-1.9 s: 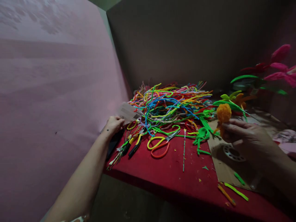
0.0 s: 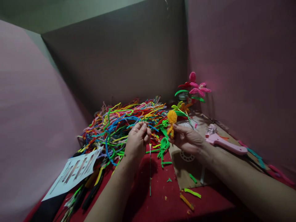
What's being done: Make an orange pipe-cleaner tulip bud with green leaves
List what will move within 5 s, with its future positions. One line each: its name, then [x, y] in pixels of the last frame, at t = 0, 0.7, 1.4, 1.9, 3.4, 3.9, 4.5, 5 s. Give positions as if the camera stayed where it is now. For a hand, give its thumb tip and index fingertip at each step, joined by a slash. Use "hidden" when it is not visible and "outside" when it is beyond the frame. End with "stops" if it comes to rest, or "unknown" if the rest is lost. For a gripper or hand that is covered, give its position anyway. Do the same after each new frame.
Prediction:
orange pipe-cleaner tulip bud: [172, 117] [178, 113] [179, 113] [179, 113] [181, 114] [179, 115] [185, 117] [186, 122]
thin green wire stem: [144, 122] [166, 133] [167, 134] [168, 133] [170, 136] [169, 136] [169, 137] [169, 138]
left hand: [148, 124]/[148, 124] [167, 136]/[167, 136] [167, 138]/[168, 139] [167, 138]/[169, 139] [169, 141]/[174, 147] [167, 143]/[172, 144] [168, 143]/[172, 147] [168, 144]/[171, 150]
right hand: [172, 126]/[173, 126] [175, 122]/[176, 121] [176, 123]/[176, 121] [175, 123]/[175, 120] [177, 124]/[175, 122] [177, 124]/[172, 124] [179, 123]/[170, 125] [178, 130]/[167, 128]

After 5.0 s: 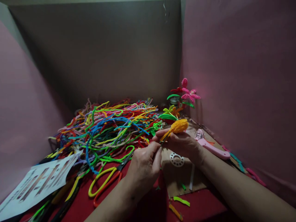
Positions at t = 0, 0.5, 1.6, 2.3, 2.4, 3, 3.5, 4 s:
orange pipe-cleaner tulip bud: [179, 126] [180, 128] [167, 122] [167, 124] [166, 124] [165, 125] [168, 122] [169, 124]
thin green wire stem: [161, 143] [160, 144] [158, 141] [152, 159] [151, 162] [143, 185] [158, 163] hidden
left hand: [160, 150]/[162, 156] [155, 151]/[159, 150] [158, 145]/[162, 141] [161, 152]/[163, 153] [161, 149]/[162, 150] [165, 136]/[161, 144] [168, 138]/[165, 140] [164, 138]/[164, 142]
right hand: [171, 135]/[160, 132] [171, 137]/[157, 134] [167, 133]/[159, 130] [162, 135]/[162, 133] [162, 135]/[162, 133] [162, 138]/[161, 135] [165, 134]/[167, 132] [165, 134]/[167, 132]

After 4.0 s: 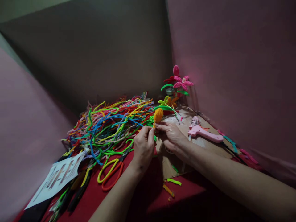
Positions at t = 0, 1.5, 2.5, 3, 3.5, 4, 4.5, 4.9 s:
orange pipe-cleaner tulip bud: [158, 115] [158, 117] [157, 120] [156, 122] [155, 122] [150, 120] [156, 123] [156, 123]
thin green wire stem: hidden hidden hidden hidden hidden [138, 160] [136, 167] [136, 172]
left hand: [155, 129]/[156, 133] [153, 131]/[153, 133] [153, 131]/[155, 131] [152, 135]/[153, 132] [149, 135]/[152, 132] [149, 130]/[148, 132] [152, 132]/[152, 135] [154, 132]/[154, 136]
right hand: [154, 125]/[157, 124] [154, 124]/[155, 119] [155, 125]/[156, 121] [155, 122]/[156, 117] [153, 123]/[152, 118] [155, 128]/[153, 114] [153, 128]/[151, 119] [153, 128]/[151, 119]

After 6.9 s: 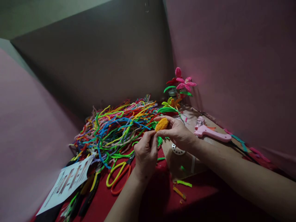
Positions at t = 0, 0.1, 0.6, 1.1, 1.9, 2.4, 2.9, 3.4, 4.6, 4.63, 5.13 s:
orange pipe-cleaner tulip bud: [162, 125] [160, 125] [158, 123] [159, 124] [159, 124] [160, 125] [145, 121] [143, 121] [141, 120] [141, 120] [137, 119]
thin green wire stem: hidden hidden [146, 178] [145, 183] hidden hidden [145, 159] [146, 157] [146, 145] [147, 145] [144, 143]
white tape roll with holes: [179, 149] [179, 149] [179, 149] [179, 149] [179, 149] [179, 149] [178, 148] [167, 135] [154, 133] [154, 133] [157, 128]
left hand: [158, 136]/[160, 135] [156, 134]/[156, 132] [155, 131]/[156, 134] [156, 133]/[156, 136] [157, 133]/[157, 136] [157, 136]/[160, 137] [147, 129]/[145, 130] [145, 129]/[144, 131] [144, 128]/[146, 128] [145, 128]/[146, 128] [142, 128]/[142, 128]
right hand: [158, 134]/[156, 119] [158, 135]/[156, 117] [161, 124]/[158, 117] [156, 131]/[155, 117] [156, 132]/[153, 115] [157, 129]/[153, 117] [174, 147]/[168, 139] [168, 140]/[160, 127] [154, 138]/[152, 121] [154, 138]/[152, 121] [157, 134]/[155, 118]

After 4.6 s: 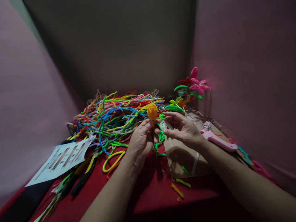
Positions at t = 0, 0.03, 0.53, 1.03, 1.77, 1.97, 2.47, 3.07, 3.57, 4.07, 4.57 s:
orange pipe-cleaner tulip bud: [152, 112] [152, 112] [148, 110] [154, 115] [153, 113] [153, 112] [154, 112] [154, 112] [154, 112] [161, 115] [156, 114]
white tape roll with holes: [163, 128] [163, 128] [168, 123] [160, 135] [154, 140] [155, 140] [155, 142] [155, 143] [155, 143] [160, 146] [157, 144]
right hand: [164, 132]/[163, 115] [163, 132]/[163, 115] [167, 129]/[167, 112] [163, 137]/[162, 126] [158, 145]/[156, 129] [158, 146]/[158, 134] [159, 147]/[157, 133] [159, 148]/[161, 139] [159, 148]/[162, 145] [161, 138]/[163, 142] [164, 134]/[160, 136]

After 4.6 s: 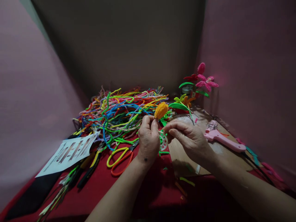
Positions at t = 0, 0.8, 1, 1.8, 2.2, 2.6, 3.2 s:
orange pipe-cleaner tulip bud: [161, 111] [155, 109] [153, 108] [160, 109] [162, 110] [161, 110] [169, 115]
thin green wire stem: hidden hidden hidden [154, 145] [156, 146] [157, 145] [161, 148]
white tape roll with holes: [163, 141] [156, 137] [157, 137] hidden hidden hidden hidden
left hand: [156, 120]/[158, 123] [154, 117]/[154, 120] [154, 115]/[153, 120] [159, 116]/[163, 120] [163, 118]/[162, 121] [164, 118]/[161, 121] [169, 124]/[167, 127]
right hand: [169, 131]/[165, 133] [178, 127]/[174, 128] [166, 134]/[164, 125] [167, 131]/[166, 123] [172, 133]/[168, 122] [170, 128]/[167, 132] [170, 126]/[170, 131]

